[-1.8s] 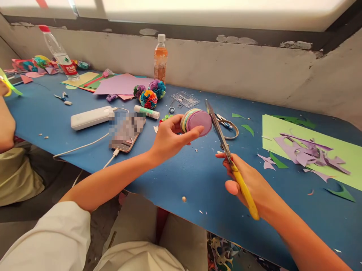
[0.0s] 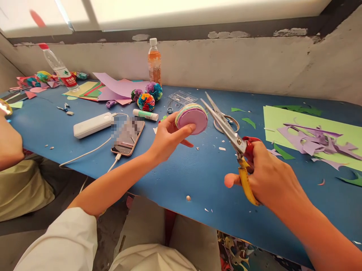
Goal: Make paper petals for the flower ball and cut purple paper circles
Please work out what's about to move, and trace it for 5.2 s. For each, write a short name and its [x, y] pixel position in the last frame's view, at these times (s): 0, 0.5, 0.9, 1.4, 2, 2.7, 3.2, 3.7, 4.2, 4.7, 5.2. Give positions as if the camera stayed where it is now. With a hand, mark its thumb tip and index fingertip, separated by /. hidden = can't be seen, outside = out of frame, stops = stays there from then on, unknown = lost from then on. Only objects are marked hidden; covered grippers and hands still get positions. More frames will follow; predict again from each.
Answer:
large scissors with red and yellow handles: [239, 143] [237, 141] [230, 144] [234, 143] [239, 141] [247, 138] [241, 140] [242, 142] [240, 143] [244, 141] hidden
left hand: [197, 126]/[194, 119] [199, 125]/[194, 124] [201, 125]/[196, 125] [202, 125]/[196, 124] [199, 126]/[194, 117] [195, 116]/[190, 123] [196, 115]/[187, 123] [196, 117]/[188, 123] [194, 118]/[189, 119] [198, 122]/[191, 124] [202, 123]/[193, 121]
right hand: [217, 161]/[244, 154] [223, 163]/[247, 152] [223, 165]/[240, 157] [222, 165]/[242, 164] [226, 160]/[250, 152] [238, 167]/[270, 141] [237, 167]/[258, 154] [235, 172]/[257, 160] [240, 173]/[256, 160] [240, 167]/[266, 152] unknown

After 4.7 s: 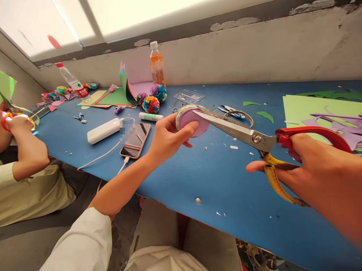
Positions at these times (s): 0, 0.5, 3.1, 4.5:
large scissors with red and yellow handles: [257, 139] hidden hidden [268, 144]
stack of colored paper circles with purple top: [192, 121] [193, 116] [188, 116] [212, 168]
left hand: [200, 122]/[194, 125] [205, 123]/[196, 121] [196, 124]/[192, 115] [225, 182]/[221, 167]

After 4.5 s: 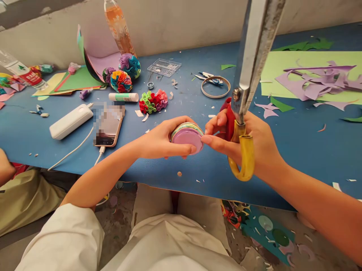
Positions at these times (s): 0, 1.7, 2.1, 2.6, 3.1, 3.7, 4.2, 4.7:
large scissors with red and yellow handles: [239, 96] hidden [226, 98] [223, 103] [223, 101] [227, 90] [213, 102] [211, 102]
stack of colored paper circles with purple top: [187, 138] [177, 105] [155, 86] [153, 91] [156, 87] [179, 135] [172, 134] [172, 134]
left hand: [200, 149]/[197, 136] [189, 121]/[178, 105] [170, 95]/[157, 89] [170, 95]/[157, 90] [170, 95]/[161, 89] [182, 135]/[185, 128] [170, 87]/[166, 99] [161, 89]/[160, 97]

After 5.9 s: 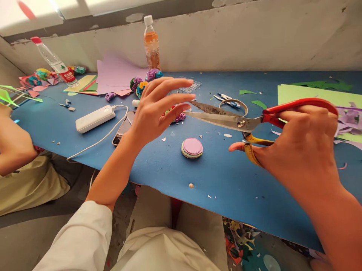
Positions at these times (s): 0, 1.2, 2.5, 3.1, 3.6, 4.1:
large scissors with red and yellow handles: hidden [234, 127] [226, 135] [221, 133] [220, 137] [236, 128]
left hand: [188, 103]/[194, 99] [164, 87]/[169, 102] [222, 135]/[217, 147] [211, 123]/[211, 146] [207, 127]/[204, 152] [228, 162]/[227, 150]

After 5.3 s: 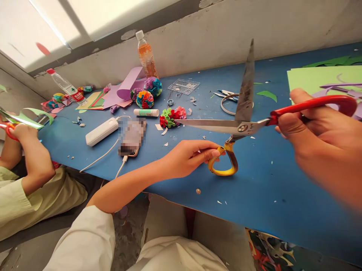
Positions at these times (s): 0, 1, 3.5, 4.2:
large scissors with red and yellow handles: [243, 128] [230, 124] [228, 115] [241, 111]
left hand: [221, 152]/[222, 157] [213, 134]/[205, 151] [217, 124]/[201, 145] [205, 165]/[198, 148]

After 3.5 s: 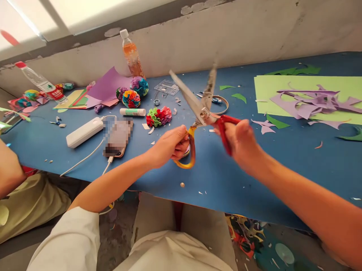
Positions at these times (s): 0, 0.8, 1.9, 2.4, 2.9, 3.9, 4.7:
large scissors with red and yellow handles: [204, 114] [216, 111] hidden [229, 96] [230, 111] [215, 120] [216, 122]
stack of colored paper circles with purple top: [184, 149] [181, 152] [169, 124] [162, 124] [168, 115] [168, 111] [168, 114]
left hand: [195, 122]/[183, 142] [187, 160]/[181, 145] [173, 121]/[170, 114] [167, 113]/[168, 117] [177, 122]/[168, 109] [175, 118]/[168, 106] [176, 118]/[169, 106]
right hand: [227, 124]/[196, 123] [204, 134]/[208, 127] unknown

